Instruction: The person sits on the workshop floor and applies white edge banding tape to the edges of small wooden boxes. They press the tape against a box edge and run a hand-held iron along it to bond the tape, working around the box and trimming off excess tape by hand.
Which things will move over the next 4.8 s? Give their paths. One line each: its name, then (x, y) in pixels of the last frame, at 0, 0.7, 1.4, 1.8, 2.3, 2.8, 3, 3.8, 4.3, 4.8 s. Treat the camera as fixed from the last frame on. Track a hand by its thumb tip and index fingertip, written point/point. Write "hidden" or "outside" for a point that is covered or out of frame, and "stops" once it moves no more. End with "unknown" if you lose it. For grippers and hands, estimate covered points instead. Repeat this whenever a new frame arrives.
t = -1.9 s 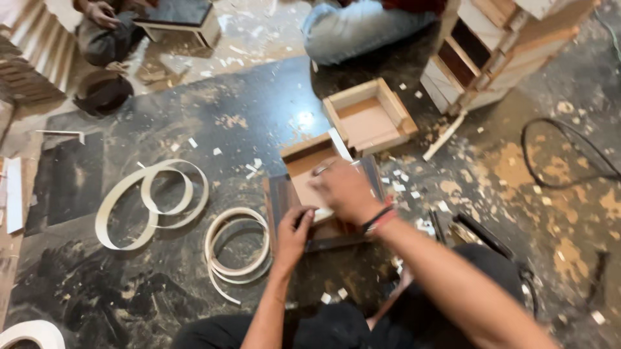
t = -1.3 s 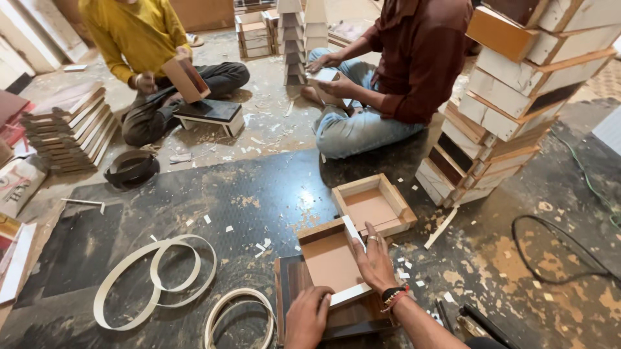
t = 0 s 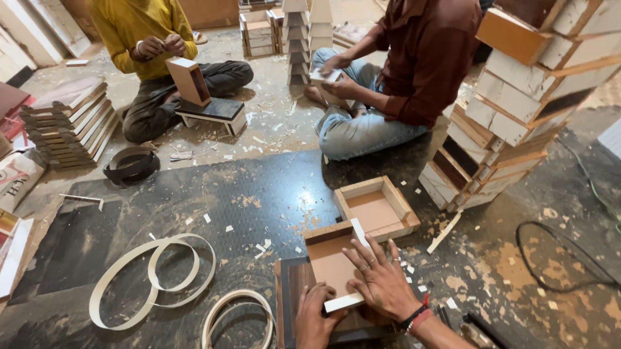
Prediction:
small wooden box with white edging: (340, 266) (342, 264) (343, 264) (344, 264) (344, 264) (342, 264) (341, 264) (344, 264) (345, 263) (341, 288)
left hand: (350, 308)/(336, 290) (349, 311)/(338, 292) (334, 293)/(337, 291) (331, 296)/(329, 289) (331, 301)/(330, 293) (332, 301)/(333, 294) (331, 300)/(334, 294) (331, 300)/(333, 295) (330, 300)/(333, 295) (367, 344)/(367, 315)
right hand: (348, 280)/(346, 246) (372, 267)/(379, 240) (377, 274)/(377, 272) (381, 267)/(382, 268) (387, 284)/(388, 287) (388, 286)/(393, 279) (391, 289)/(388, 283) (393, 281)/(386, 279) (391, 285)/(392, 286) (385, 293)/(402, 265)

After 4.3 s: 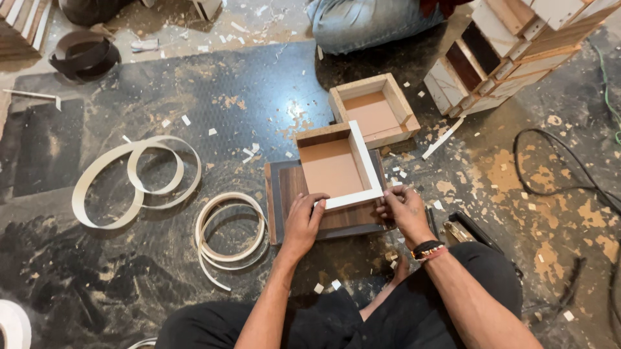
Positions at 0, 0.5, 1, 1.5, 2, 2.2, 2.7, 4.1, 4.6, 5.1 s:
small wooden box with white edging: (339, 167) (333, 190) (331, 187) (322, 174) (322, 174) (322, 174) (322, 174) (314, 171) stops
coiled white edge banding strip: (232, 242) (232, 242) (232, 242) (232, 242) (232, 242) (213, 260) (298, 247) (239, 212) (218, 217) (235, 213)
left hand: (322, 202)/(324, 198) (357, 240)/(359, 214) (317, 224)/(312, 206) (298, 205)/(295, 192) (267, 230)/(264, 212) (263, 215)/(260, 216) (323, 236)/(333, 227) (314, 216)/(309, 202) (312, 220)/(307, 204) (329, 210)/(329, 202)
right hand: (383, 188)/(383, 189) (377, 195)/(397, 169) (367, 162)/(390, 132) (401, 159)/(397, 158) (387, 172)/(385, 181) (383, 176)/(382, 184) (376, 192)/(352, 191) (357, 194)/(357, 187) (354, 201)/(353, 190) (354, 201)/(352, 191)

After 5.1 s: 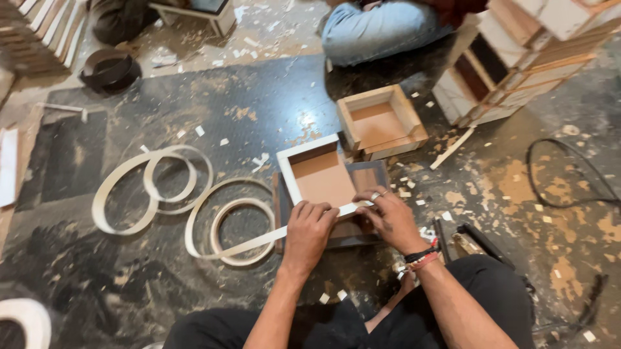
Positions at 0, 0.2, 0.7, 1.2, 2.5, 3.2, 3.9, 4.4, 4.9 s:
electric clothes iron: (469, 243) (469, 243) (470, 245) (466, 225) (341, 216) (328, 220) stops
coiled white edge banding strip: (231, 221) (233, 220) (232, 220) (224, 223) (217, 225) (225, 226) (224, 226) (225, 226) (220, 224)
left hand: (335, 219)/(335, 211) (335, 219)/(335, 211) (335, 219)/(336, 212) (334, 220)/(338, 212) (301, 220)/(298, 219) (306, 220)/(303, 220) (305, 219)/(304, 219) (303, 220)/(300, 218) (301, 221)/(298, 209)
right hand: (360, 211)/(358, 201) (369, 204)/(367, 186) (455, 232)/(470, 232) (453, 200)/(469, 205) (318, 181)/(343, 181) (304, 185)/(330, 184) stops

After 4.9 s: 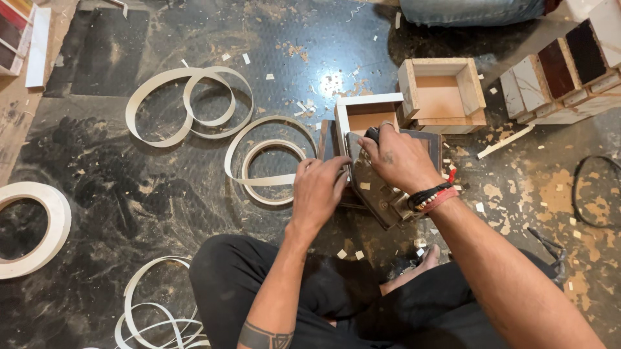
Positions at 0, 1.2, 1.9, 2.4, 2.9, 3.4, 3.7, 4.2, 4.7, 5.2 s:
electric clothes iron: (386, 178) (421, 174) (390, 183) (396, 179) (424, 177) (378, 182) (419, 177) (535, 256) (555, 286) (507, 245)
coiled white edge banding strip: (270, 155) (265, 169) stops
left hand: (347, 174)/(347, 161) (350, 182)/(349, 176) (314, 163)/(317, 156) (333, 171)/(337, 163) (343, 174)/(340, 162) (306, 159)/(304, 145) (355, 174)/(358, 160) (379, 177)/(380, 171) (369, 183)/(374, 171) (376, 186)/(382, 172)
right hand: (362, 138)/(384, 143) (404, 135)/(421, 136) (358, 146)/(375, 147) (370, 144)/(382, 146) (403, 140)/(413, 145) (346, 156)/(362, 147) (397, 141)/(408, 139) (533, 255)/(550, 232) (543, 251)/(550, 249) (482, 220)/(496, 216)

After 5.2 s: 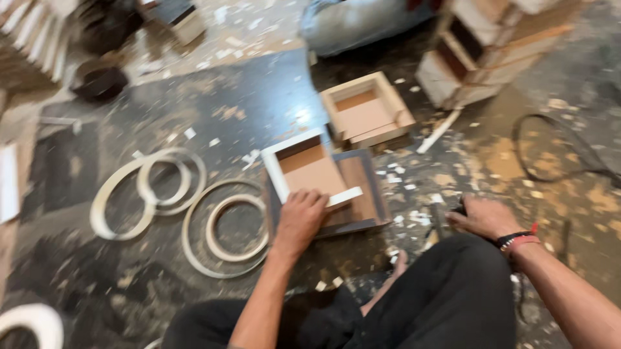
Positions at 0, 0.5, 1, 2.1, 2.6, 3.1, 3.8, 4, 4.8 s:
left hand: (326, 213)/(327, 198) (309, 220)/(307, 209) (292, 197)/(288, 181) (288, 190)/(290, 173) (291, 191)/(294, 175) (293, 189)/(297, 177) (291, 191)/(296, 180) (292, 191)/(296, 180) (351, 210)/(351, 202)
right hand: (438, 211)/(452, 202) (338, 210)/(334, 198) (307, 190)/(317, 186) (360, 183)/(359, 188) (355, 200)/(367, 198) (358, 199)/(362, 205) (362, 201)/(362, 204) (361, 199)/(364, 206) (354, 204)/(356, 207)

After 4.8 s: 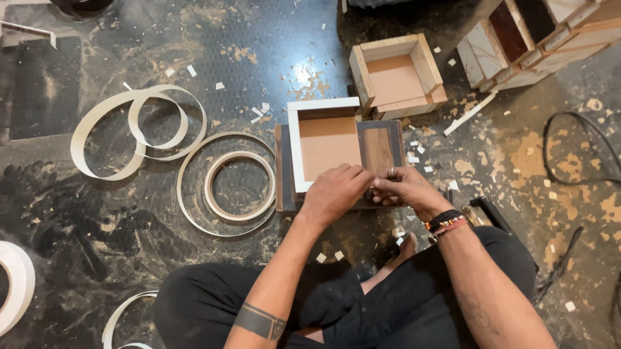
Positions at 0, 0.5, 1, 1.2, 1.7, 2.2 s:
small wooden box with white edging: (326, 143) (323, 145) (324, 145) (325, 145) (310, 79) (303, 19)
left hand: (369, 186)/(370, 178) (355, 195)/(363, 183) (353, 197)/(361, 184) (345, 197)/(362, 182) (337, 114)/(363, 97) (300, 56)/(322, 32)
right hand: (373, 180)/(373, 183) (370, 186)/(367, 183) (366, 198)/(363, 197) (367, 202)/(364, 196) (433, 93)/(433, 106) (488, 11)/(482, 16)

